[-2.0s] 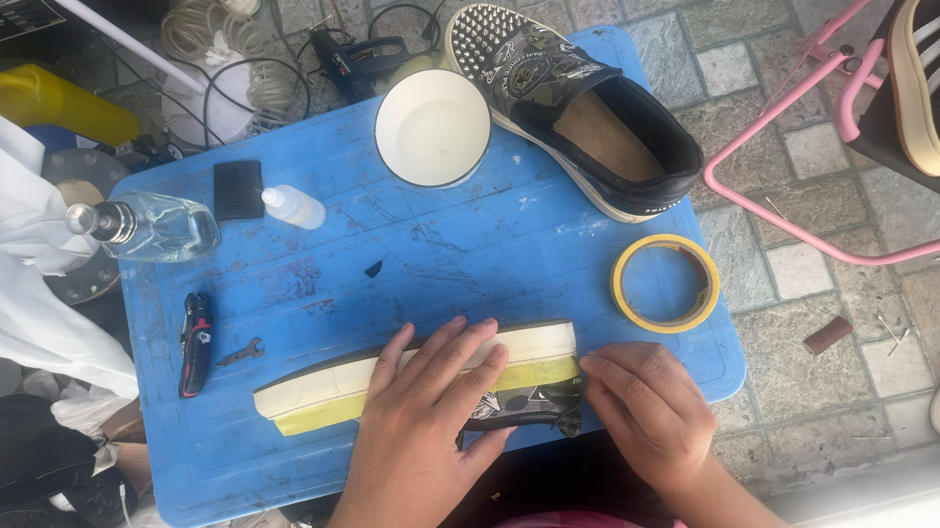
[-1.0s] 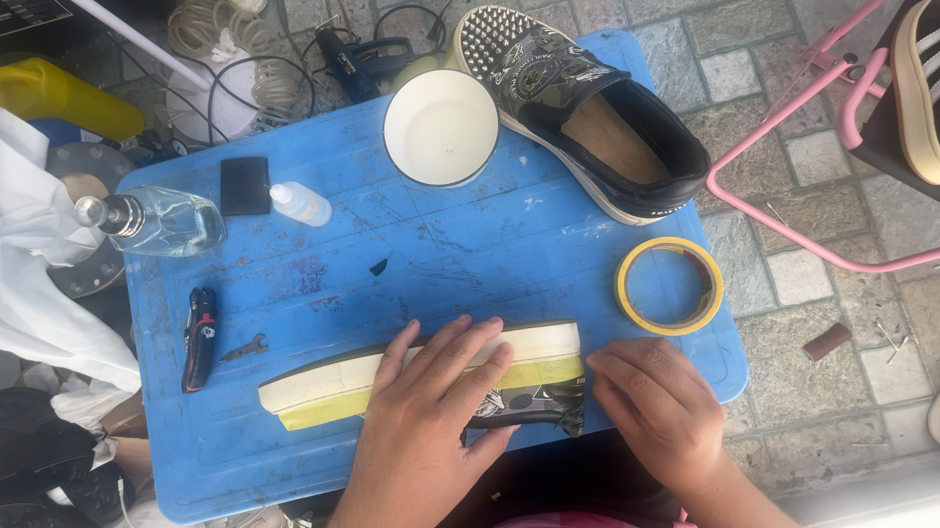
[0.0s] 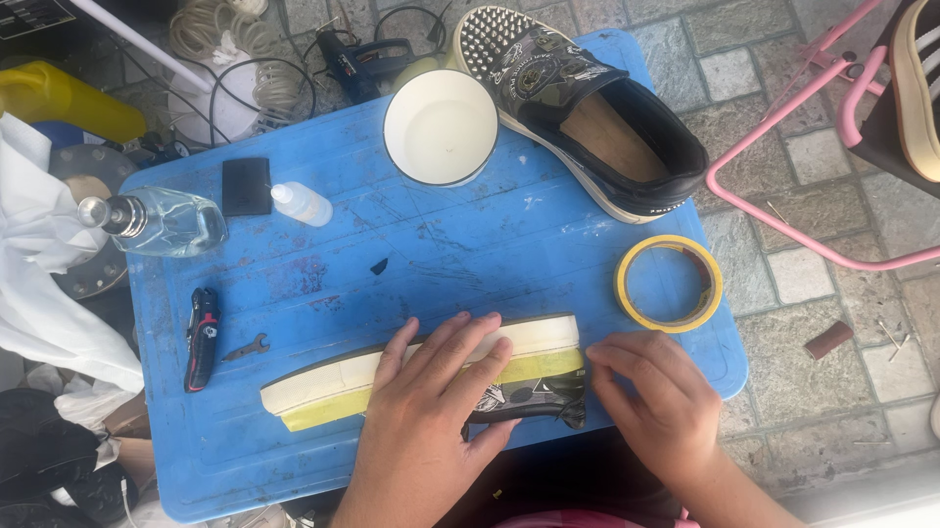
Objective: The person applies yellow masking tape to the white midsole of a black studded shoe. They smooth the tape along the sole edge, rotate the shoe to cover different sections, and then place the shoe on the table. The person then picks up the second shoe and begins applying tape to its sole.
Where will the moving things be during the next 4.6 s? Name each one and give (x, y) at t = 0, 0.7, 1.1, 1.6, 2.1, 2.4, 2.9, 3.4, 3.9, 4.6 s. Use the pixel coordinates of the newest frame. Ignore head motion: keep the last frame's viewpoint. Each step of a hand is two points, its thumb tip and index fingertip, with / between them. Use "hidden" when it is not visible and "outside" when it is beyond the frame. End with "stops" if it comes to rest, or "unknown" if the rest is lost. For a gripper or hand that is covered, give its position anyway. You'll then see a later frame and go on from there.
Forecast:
black studded shoe with yellow tape: (429, 380) (551, 475) (547, 486) (552, 500) (558, 503) (560, 502) (564, 498) (565, 490) (570, 497) (576, 490)
left hand: (512, 422)/(504, 347) outside/(491, 393) outside/(516, 398) outside/(530, 395) outside/(541, 402) outside/(541, 405) outside/(544, 399) outside/(550, 398) outside/(551, 397) outside/(556, 395)
right hand: (595, 360)/(600, 347) (588, 384)/(594, 372) (576, 416)/(574, 404) (591, 494)/(560, 448) (631, 526)/(576, 465) (636, 521)/(582, 462) (616, 495)/(576, 453) (638, 526)/(585, 463) (615, 495)/(577, 454) (611, 473)/(596, 428)

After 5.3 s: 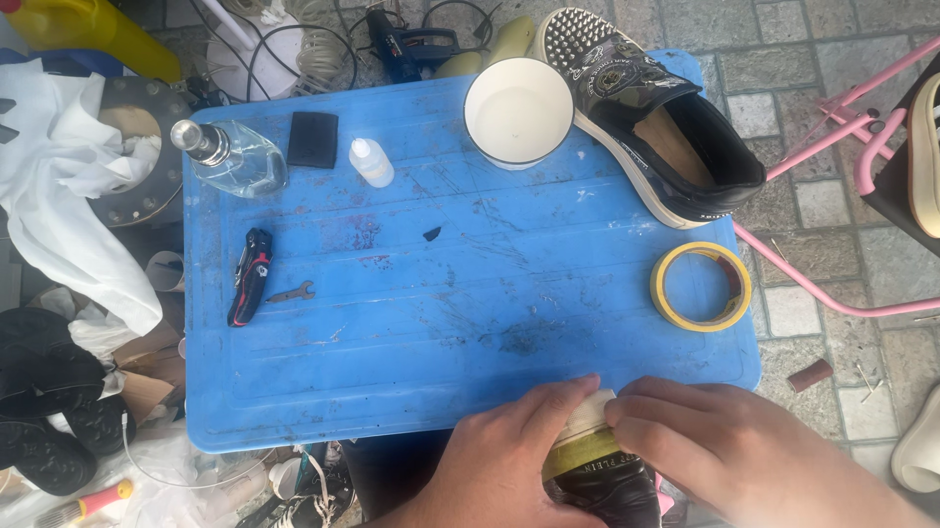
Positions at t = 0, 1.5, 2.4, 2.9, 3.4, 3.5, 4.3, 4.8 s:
black studded shoe with yellow tape: (596, 463) (596, 466) (585, 459) (563, 460) (551, 461) (537, 463) (475, 430) (478, 422)
left hand: outside/(587, 380) outside/(585, 382) (589, 526)/(580, 381) (561, 524)/(559, 377) (550, 521)/(556, 387) (519, 516)/(547, 385) (502, 317)/(501, 306) (491, 427)/(457, 405)
right hand: (651, 478)/(631, 426) (629, 453)/(617, 433) (624, 453)/(608, 424) (615, 437)/(602, 416) (605, 446)/(586, 426) (595, 442)/(577, 425) (580, 318)/(573, 310) (593, 308)/(589, 300)

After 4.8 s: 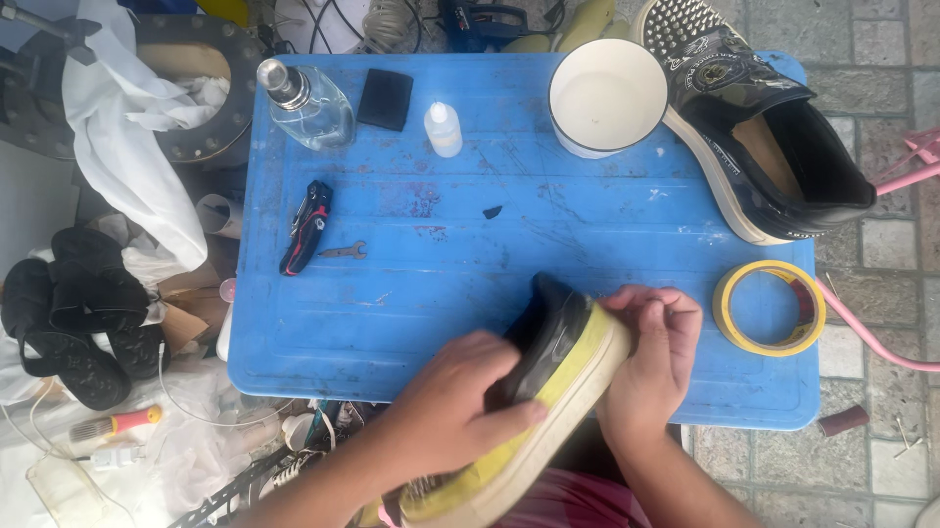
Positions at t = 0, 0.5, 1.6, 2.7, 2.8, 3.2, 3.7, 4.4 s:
black studded shoe with yellow tape: (524, 408) (533, 299) (527, 301) stops
left hand: (542, 415)/(505, 388) (565, 316)/(557, 254) (494, 351)/(512, 295) (501, 355)/(498, 288) stops
right hand: (657, 310)/(654, 302) (673, 295)/(673, 290) (548, 337)/(538, 319) (563, 356)/(536, 324) (564, 353)/(537, 324) (582, 357)/(555, 322) (601, 354)/(577, 322) (628, 353)/(607, 323)

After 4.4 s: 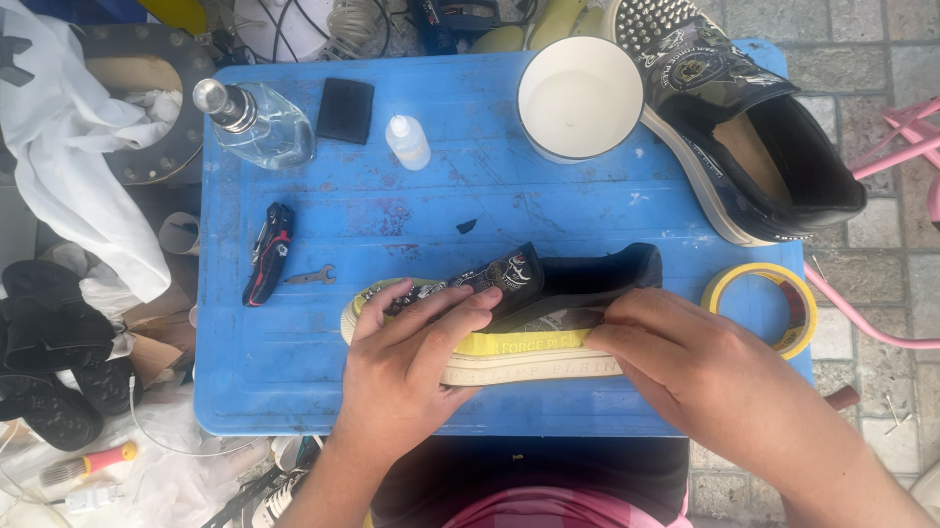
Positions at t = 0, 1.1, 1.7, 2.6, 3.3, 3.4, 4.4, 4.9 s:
black studded shoe with yellow tape: (507, 317) (507, 318) (509, 316) (506, 315) (506, 316) (506, 316) (468, 328) (468, 328)
left hand: (489, 368)/(477, 314) (494, 364)/(479, 306) (496, 362)/(479, 303) (488, 361)/(476, 302) (487, 361)/(475, 305) (487, 364)/(475, 305) (561, 393)/(592, 284) (562, 392)/(593, 284)
right hand: (621, 371)/(596, 340) (659, 361)/(636, 334) (659, 356)/(648, 337) (661, 352)/(648, 326) (658, 344)/(654, 325) (659, 343)/(655, 327) (627, 355)/(619, 337) (630, 353)/(626, 332)

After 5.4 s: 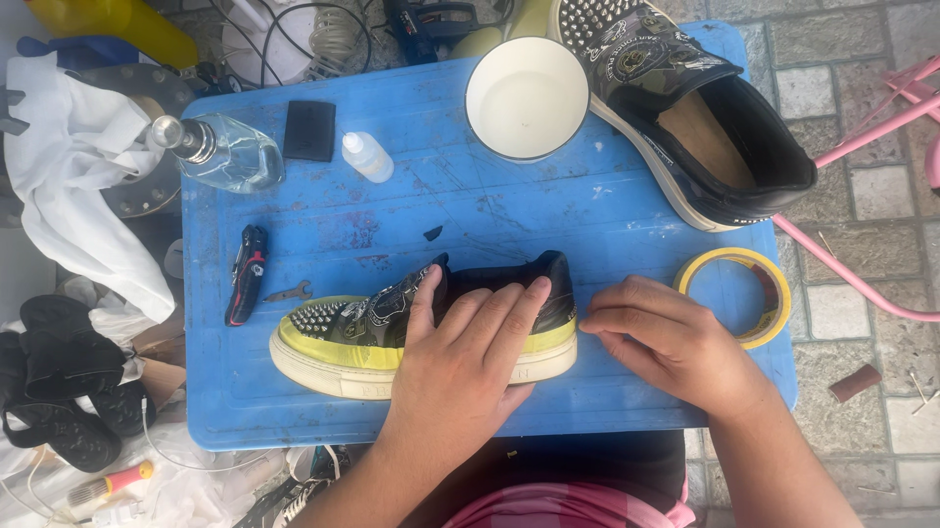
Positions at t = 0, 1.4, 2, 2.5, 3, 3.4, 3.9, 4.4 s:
black studded shoe with yellow tape: (426, 333) outside (568, 517) stops
left hand: (530, 386)/(538, 280) outside/(608, 478) outside/(590, 462) outside/(586, 463) outside/(587, 465) outside/(588, 466) outside/(588, 466) outside/(590, 465)
right hand: (593, 339)/(588, 324) outside/(635, 523) outside/(607, 525) outside/(612, 523) outside outside outside outside

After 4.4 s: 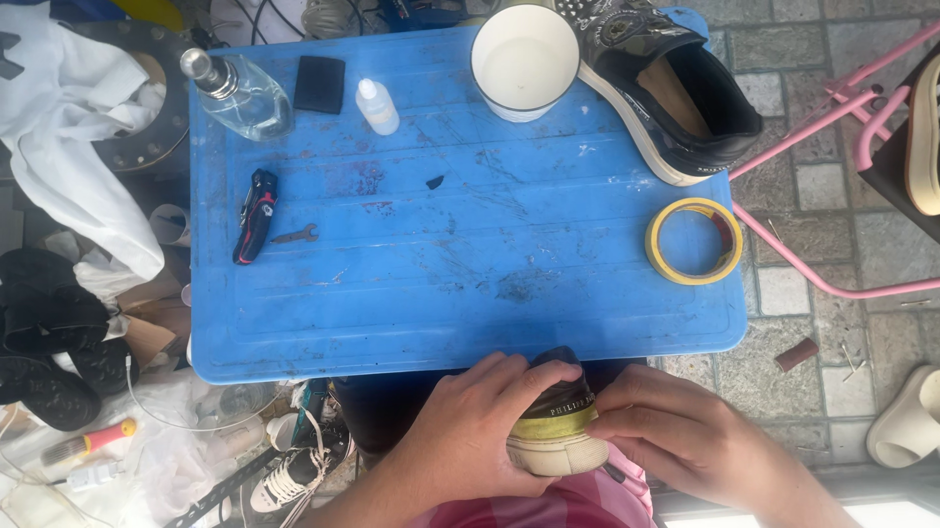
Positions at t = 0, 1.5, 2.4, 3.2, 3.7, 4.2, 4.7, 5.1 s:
black studded shoe with yellow tape: (552, 419) (551, 419) (534, 444) (396, 365) (380, 299) (429, 210) (426, 250) (428, 249)
left hand: (550, 477)/(568, 372) (547, 478)/(568, 373) (543, 507)/(559, 390) (268, 297)/(440, 256) (247, 269)/(336, 160) (252, 292)/(273, 167) (326, 291)/(320, 240) (350, 308)/(322, 238)
right hand: (607, 445)/(593, 424) (620, 468)/(598, 425) (613, 391)/(607, 372) (570, 295)/(556, 278) (515, 344)/(500, 279) (594, 210)/(560, 185) (580, 208)/(530, 181) (527, 254)/(539, 181)

